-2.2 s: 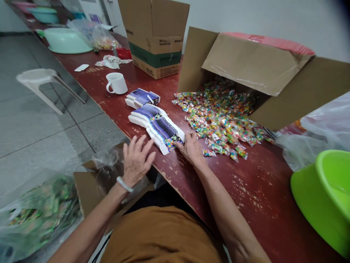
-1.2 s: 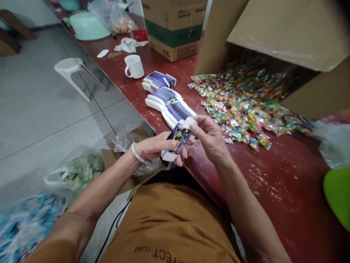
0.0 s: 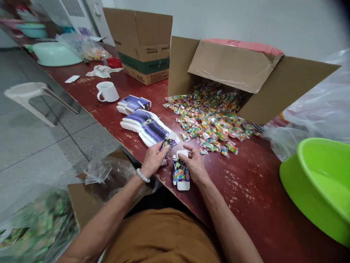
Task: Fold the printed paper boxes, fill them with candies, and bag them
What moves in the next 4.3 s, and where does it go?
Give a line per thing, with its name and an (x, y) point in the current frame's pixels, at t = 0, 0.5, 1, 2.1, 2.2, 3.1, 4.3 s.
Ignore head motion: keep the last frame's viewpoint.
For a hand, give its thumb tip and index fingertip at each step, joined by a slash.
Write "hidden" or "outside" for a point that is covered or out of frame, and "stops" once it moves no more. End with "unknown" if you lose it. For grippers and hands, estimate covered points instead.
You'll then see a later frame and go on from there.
purple printed candy box: (181, 170) (181, 164) (173, 166) (176, 176) (175, 176) (172, 176) (179, 173)
left hand: (170, 146)/(169, 149) (182, 157)/(188, 166) (183, 172)/(182, 174) (178, 167)/(175, 161) (177, 166)/(174, 161) (171, 157)/(181, 173) (184, 168)/(186, 157)
right hand: (178, 153)/(183, 146) (189, 146)/(190, 145) (184, 154)/(186, 142) (181, 159)/(182, 163) (181, 160)/(182, 163) unknown

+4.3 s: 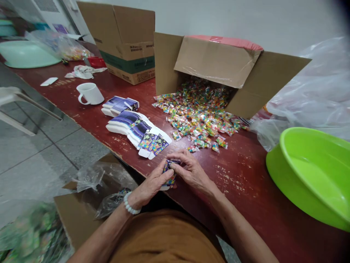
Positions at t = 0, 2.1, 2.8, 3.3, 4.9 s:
purple printed candy box: (170, 174) (148, 193) (152, 200) (143, 199) (148, 187)
left hand: (174, 168)/(176, 157) (151, 180)/(159, 180) (153, 177)/(166, 175) (140, 177)/(157, 173) (105, 203)/(103, 203)
right hand: (172, 164)/(167, 158) (159, 170)/(158, 164) (154, 187)/(157, 182) (148, 187)/(151, 187) (149, 180)/(156, 175)

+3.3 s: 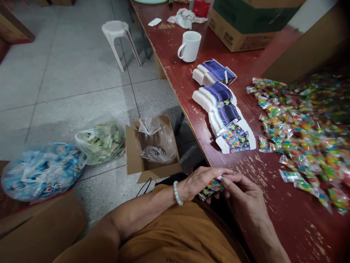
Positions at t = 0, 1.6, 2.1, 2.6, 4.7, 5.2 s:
purple printed candy box: (212, 188) (212, 176) (213, 177) (214, 177) hidden hidden
clear plastic liner bag: (157, 141) (157, 140) hidden hidden hidden (161, 148)
left hand: (224, 169)/(236, 174) (151, 150)/(149, 148) unknown
right hand: (223, 182)/(222, 182) (221, 172)/(225, 171) (221, 173)/(226, 171) (222, 172)/(227, 171) (237, 143)/(249, 143) (258, 147)/(258, 146)

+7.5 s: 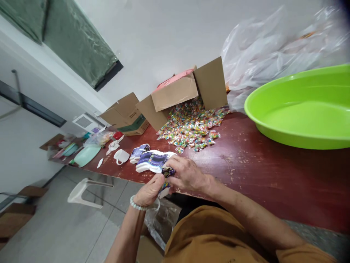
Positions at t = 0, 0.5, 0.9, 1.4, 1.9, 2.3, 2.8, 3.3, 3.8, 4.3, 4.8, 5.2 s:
purple printed candy box: (166, 180) (173, 178) (176, 180) (177, 175) (181, 182) (182, 185) (182, 174) (183, 180) stops
left hand: (163, 174)/(168, 178) (169, 171)/(175, 172) (170, 171)/(183, 178) (182, 174)/(185, 177) (184, 185)/(191, 187) (190, 189)/(189, 193) (183, 173)/(178, 168) (180, 174)/(179, 170) (177, 170)/(181, 171) (176, 169)/(189, 177) (180, 169)/(189, 168) (179, 166)/(187, 164)
right hand: (169, 178)/(165, 171) (175, 170)/(173, 165) (177, 172)/(178, 167) (184, 170)/(185, 170) (188, 175)/(188, 176) (185, 185)/(184, 177) (183, 167)/(185, 170) (182, 167)/(185, 170) (183, 170)/(182, 172) (178, 169)/(181, 170) (181, 170)/(185, 171) (182, 172)/(181, 174)

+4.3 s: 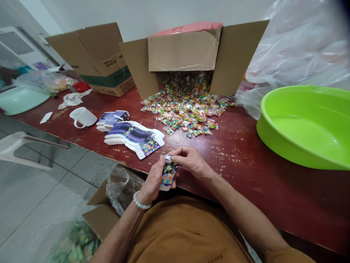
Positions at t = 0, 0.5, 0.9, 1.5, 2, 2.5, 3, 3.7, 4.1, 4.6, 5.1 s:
purple printed candy box: (169, 173) (172, 175) (170, 172) (164, 197) (160, 180) (164, 180) (165, 185) (164, 188) (115, 189) hidden hidden
wrapped colorful candy: hidden hidden hidden (212, 122) (172, 170) hidden hidden hidden hidden hidden hidden
left hand: (165, 156)/(178, 167) (171, 157)/(178, 156) (170, 152)/(176, 150) (166, 192)/(168, 181) (164, 187)/(168, 175) (170, 186)/(172, 171) (164, 166)/(174, 171) (164, 169)/(174, 164) (110, 183)/(117, 178) (150, 152)/(143, 143) (149, 153)/(142, 144)
right hand: (169, 157)/(171, 158) (172, 158)/(176, 160) (173, 162)/(171, 163) (214, 126)/(217, 125) (177, 163)/(174, 163) (171, 168)/(169, 170) (169, 171)/(167, 171) (166, 187)/(164, 178) (174, 169)/(176, 160) (160, 145)/(163, 139) (161, 143)/(163, 143)

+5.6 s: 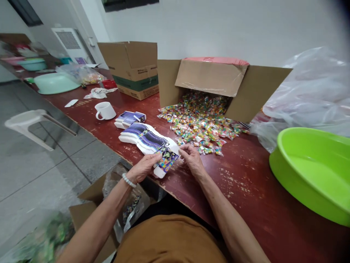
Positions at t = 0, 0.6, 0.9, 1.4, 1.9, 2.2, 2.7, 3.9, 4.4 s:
purple printed candy box: (167, 160) (171, 164) (174, 167) (182, 170) (179, 175) (179, 170) (185, 178) (176, 179) (180, 184)
left hand: (165, 156)/(167, 160) (167, 158)/(171, 158) (170, 158)/(172, 162) (175, 158)/(179, 161) (190, 185)/(190, 181) (192, 176)/(190, 169) (184, 173)/(180, 162) (180, 162)/(184, 167) (182, 164)/(188, 169)
right hand: (179, 150)/(181, 151) (184, 152)/(184, 152) (184, 153)/(184, 154) (193, 156)/(194, 156) (192, 158)/(189, 154) (186, 165)/(188, 170) (188, 163)/(188, 163) (182, 165)/(180, 167) (184, 168)/(183, 170)

